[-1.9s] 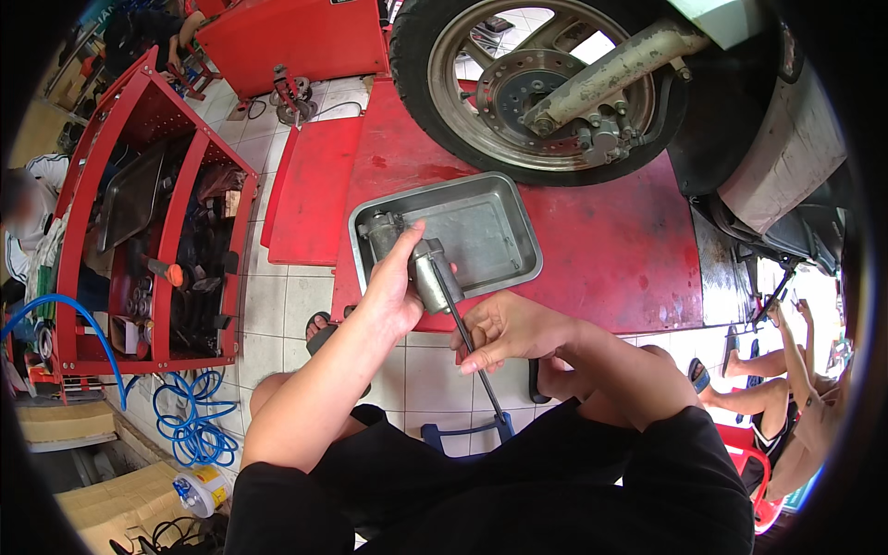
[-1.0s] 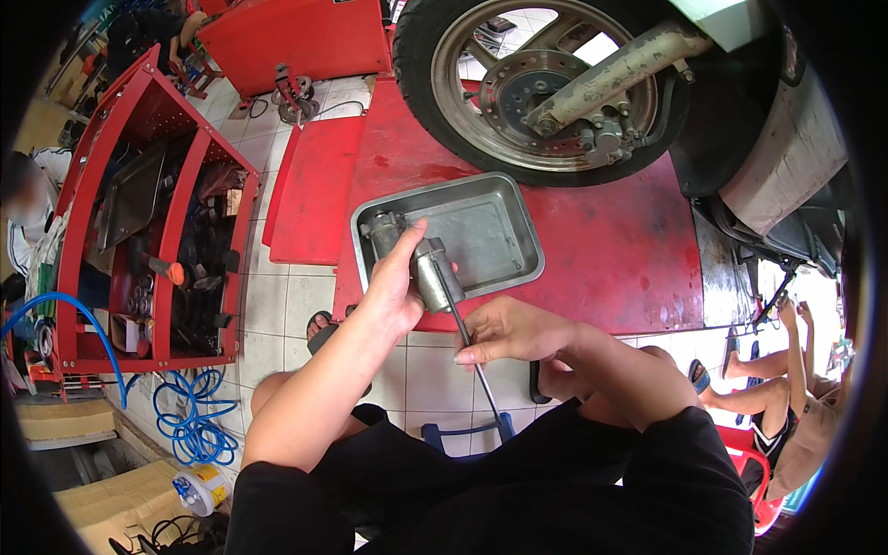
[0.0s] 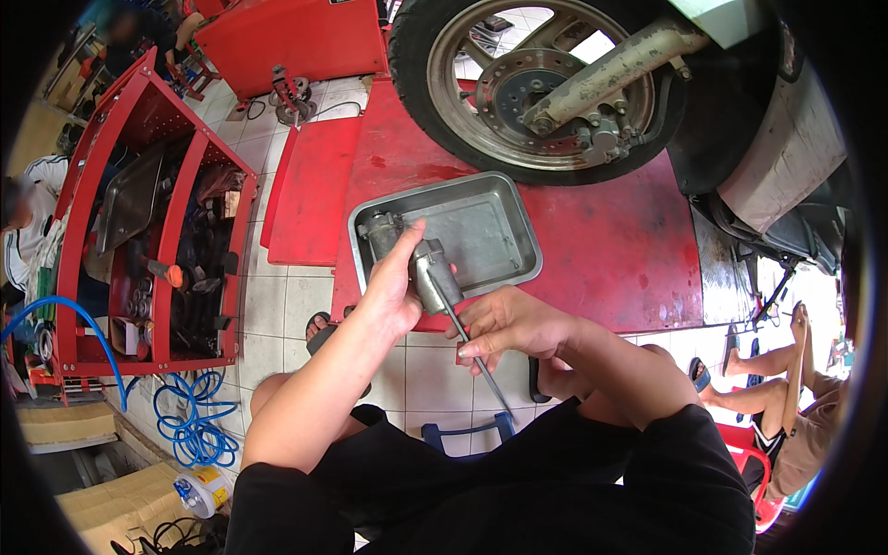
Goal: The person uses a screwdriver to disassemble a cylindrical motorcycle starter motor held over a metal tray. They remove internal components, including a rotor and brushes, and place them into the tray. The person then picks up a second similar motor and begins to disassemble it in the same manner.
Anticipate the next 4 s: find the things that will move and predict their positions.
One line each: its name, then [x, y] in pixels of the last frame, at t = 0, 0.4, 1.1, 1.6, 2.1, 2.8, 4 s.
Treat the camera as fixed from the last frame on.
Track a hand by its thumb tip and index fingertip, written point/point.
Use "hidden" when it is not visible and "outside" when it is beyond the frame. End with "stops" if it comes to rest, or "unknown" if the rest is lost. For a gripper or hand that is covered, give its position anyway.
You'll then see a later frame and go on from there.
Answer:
long black screwdriver shaft: [470, 345] [474, 333] stops
right hand: [463, 350]/[449, 338] [466, 339]/[460, 335] [470, 327]/[471, 338] [467, 332]/[470, 337] [469, 335]/[457, 331] [469, 337]/[455, 332] [469, 329]/[455, 330]

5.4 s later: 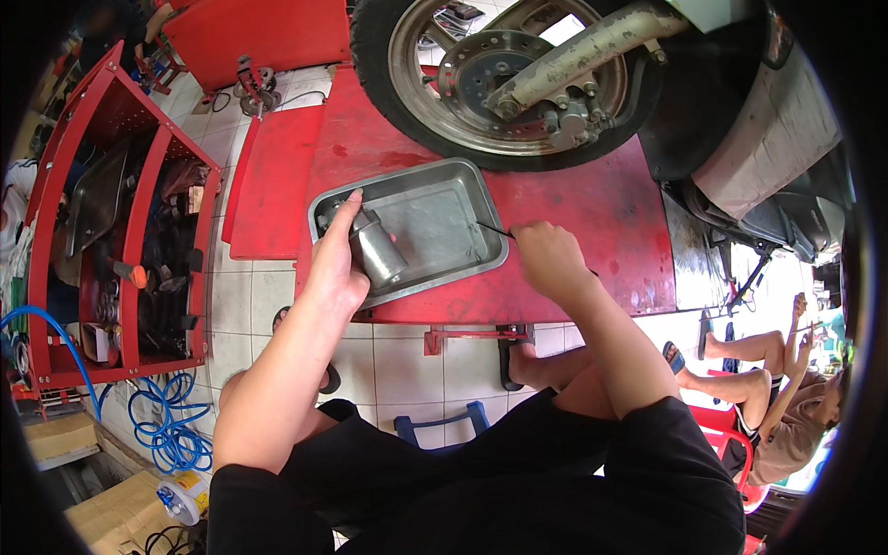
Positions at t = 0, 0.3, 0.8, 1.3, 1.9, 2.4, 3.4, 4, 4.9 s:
cylindrical metal starter motor: [376, 248] [375, 251] [373, 250] [378, 252] [393, 242] [413, 258] [433, 226] [374, 255] [368, 246]
long black screwdriver shaft: [537, 247] [526, 242] [538, 257] [529, 254] [484, 240] [482, 221] [501, 248] [462, 294] [445, 312]
left hand: [358, 193]/[366, 207] [357, 194]/[366, 209] [356, 193]/[365, 209] [358, 194]/[371, 213] [423, 254]/[396, 197] [442, 282]/[421, 218] [321, 208]/[389, 194] [311, 209]/[377, 220] [346, 190]/[374, 222]
right hand: [527, 250]/[526, 248] [517, 250]/[514, 247] [525, 268]/[522, 264] [514, 264]/[513, 260] [466, 269]/[462, 247] [491, 240]/[477, 225] [460, 267]/[463, 253] [443, 280]/[431, 294] [454, 318]/[435, 323]

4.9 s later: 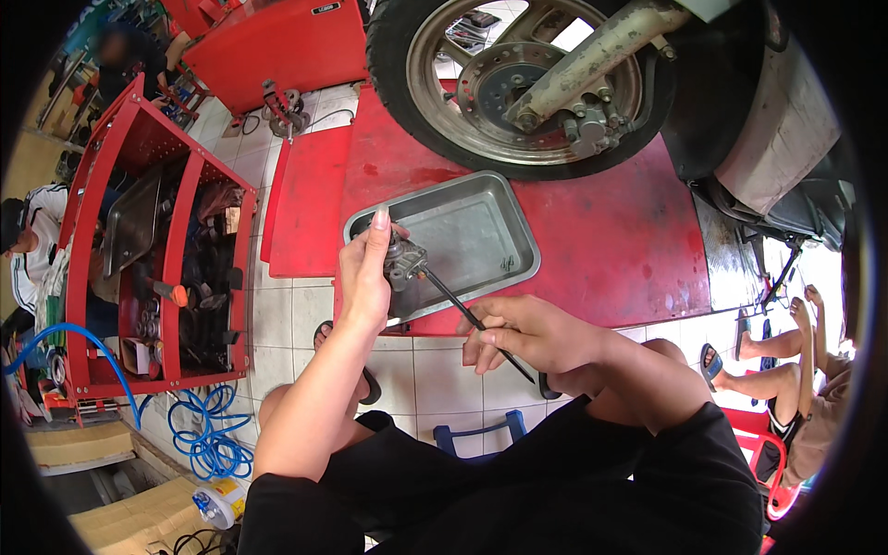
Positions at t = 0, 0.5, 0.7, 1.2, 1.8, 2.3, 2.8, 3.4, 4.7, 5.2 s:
cylindrical metal starter motor: [401, 264] [399, 262] [400, 263] [404, 267] [415, 270] [414, 266] [442, 248] [474, 238] [489, 242] [484, 240]
long black screwdriver shaft: [477, 325] [479, 332] [480, 335] [485, 349] [489, 362] [478, 352] [511, 318] [529, 310] [554, 286] [569, 281]
left hand: [377, 211]/[407, 239] [377, 217]/[401, 240] [390, 222]/[398, 238] [423, 240]/[405, 240] [430, 235]/[411, 246] [425, 226]/[408, 243] [455, 210]/[430, 232] [488, 201]/[463, 229] [506, 207]/[474, 225] [503, 204]/[471, 226]
right hand: [486, 331]/[468, 336] [487, 339]/[466, 340] [487, 344]/[466, 344] [483, 364]/[477, 355] [483, 373]/[457, 349] [476, 359]/[454, 351] [498, 325]/[485, 319] [517, 303]/[506, 304] [538, 293]/[541, 283] [549, 279]/[557, 278]

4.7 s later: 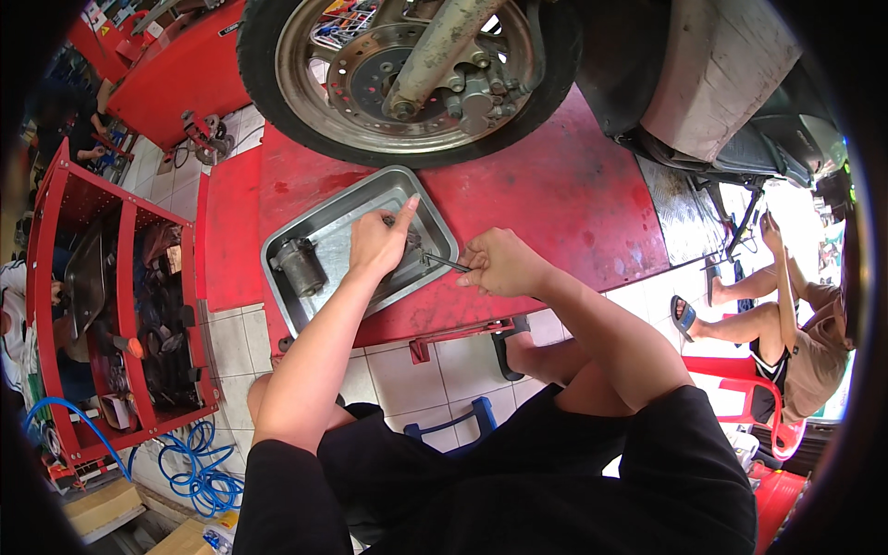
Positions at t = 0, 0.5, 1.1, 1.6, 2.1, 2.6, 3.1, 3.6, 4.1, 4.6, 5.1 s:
cylindrical metal starter motor: [408, 239] [402, 237] [376, 255] [371, 258] [371, 256] [374, 241] [378, 238] [392, 240] [394, 240] [395, 241] [404, 242]
long black screwdriver shaft: [481, 273] [499, 265] [459, 255] [458, 262] [460, 263] [473, 263] [475, 253] [477, 273] [480, 276] [478, 260] [476, 276]
left hand: [417, 200]/[393, 223] [413, 198]/[389, 225] [345, 186]/[383, 224] [341, 191]/[374, 227] [345, 192]/[373, 225] [359, 202]/[364, 222] [363, 199]/[363, 213] [386, 202]/[376, 212] [389, 201]/[381, 216] [391, 201]/[381, 216] [400, 205]/[389, 218]
right hand: [465, 284]/[468, 272] [476, 267]/[486, 264] [454, 255]/[447, 254] [447, 258]/[442, 256] [447, 261]/[447, 266] [453, 263]/[456, 264] [458, 259]/[457, 255] [461, 280]/[466, 263] [471, 286]/[470, 274] [460, 272]/[457, 257] [463, 270]/[461, 259]

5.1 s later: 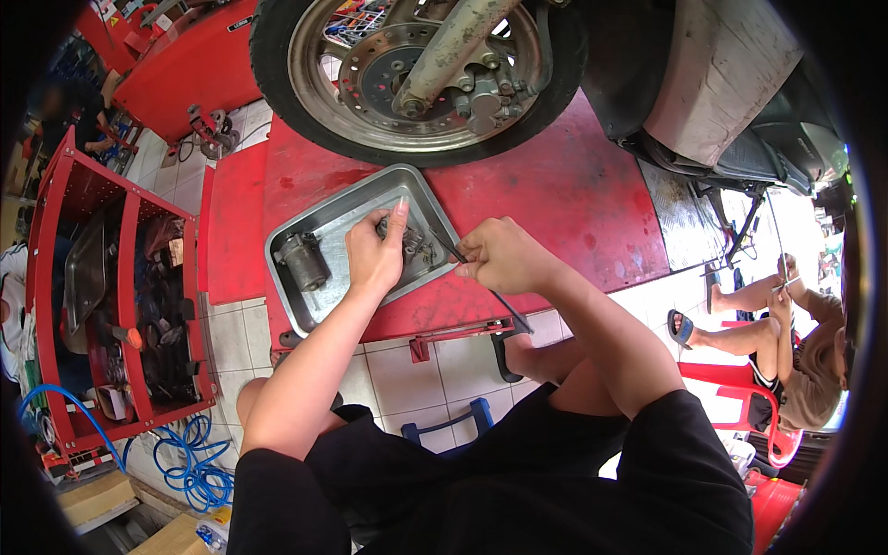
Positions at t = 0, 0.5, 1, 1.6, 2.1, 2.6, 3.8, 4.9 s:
cylindrical metal starter motor: [407, 240] [388, 250] [378, 252] [388, 268] [383, 276] stops
long black screwdriver shaft: [477, 275] [488, 231] [488, 242] [495, 207] [474, 210] [472, 208] [470, 212] [478, 217]
left hand: [404, 203]/[392, 216] [360, 188]/[393, 220] [338, 186]/[380, 218] [349, 208]/[401, 235] [342, 215]/[392, 243] [345, 217]/[395, 247] stops
right hand: [465, 269]/[463, 258] [465, 233]/[470, 230] [479, 232]/[468, 221] [452, 220]/[448, 217] [447, 228]/[449, 230] [443, 227]/[442, 223] [443, 229]/[441, 214] [445, 227]/[447, 197]

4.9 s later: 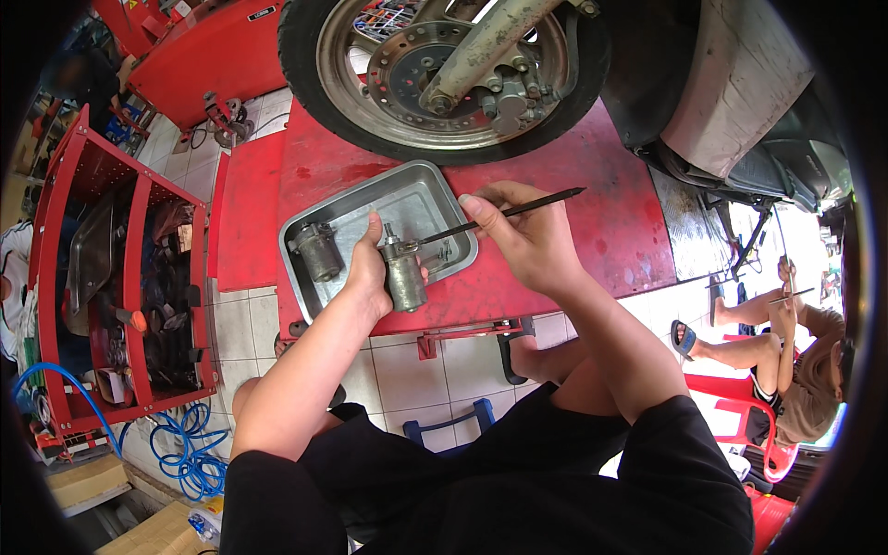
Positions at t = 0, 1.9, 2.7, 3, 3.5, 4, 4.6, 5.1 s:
cylindrical metal starter motor: [402, 273] [383, 271] stops
long black screwdriver shaft: [499, 215] [474, 225] [471, 230] [479, 221] [462, 224] [470, 221] [475, 225] [461, 234]
left hand: [369, 211]/[413, 244] [346, 208]/[390, 234] stops
right hand: [466, 223]/[469, 194] [457, 231]/[469, 230] [463, 232]/[470, 235] [467, 227]/[474, 230] [453, 227]/[455, 227] [459, 230]/[463, 232] [464, 234]/[474, 236] [455, 240]/[458, 238]

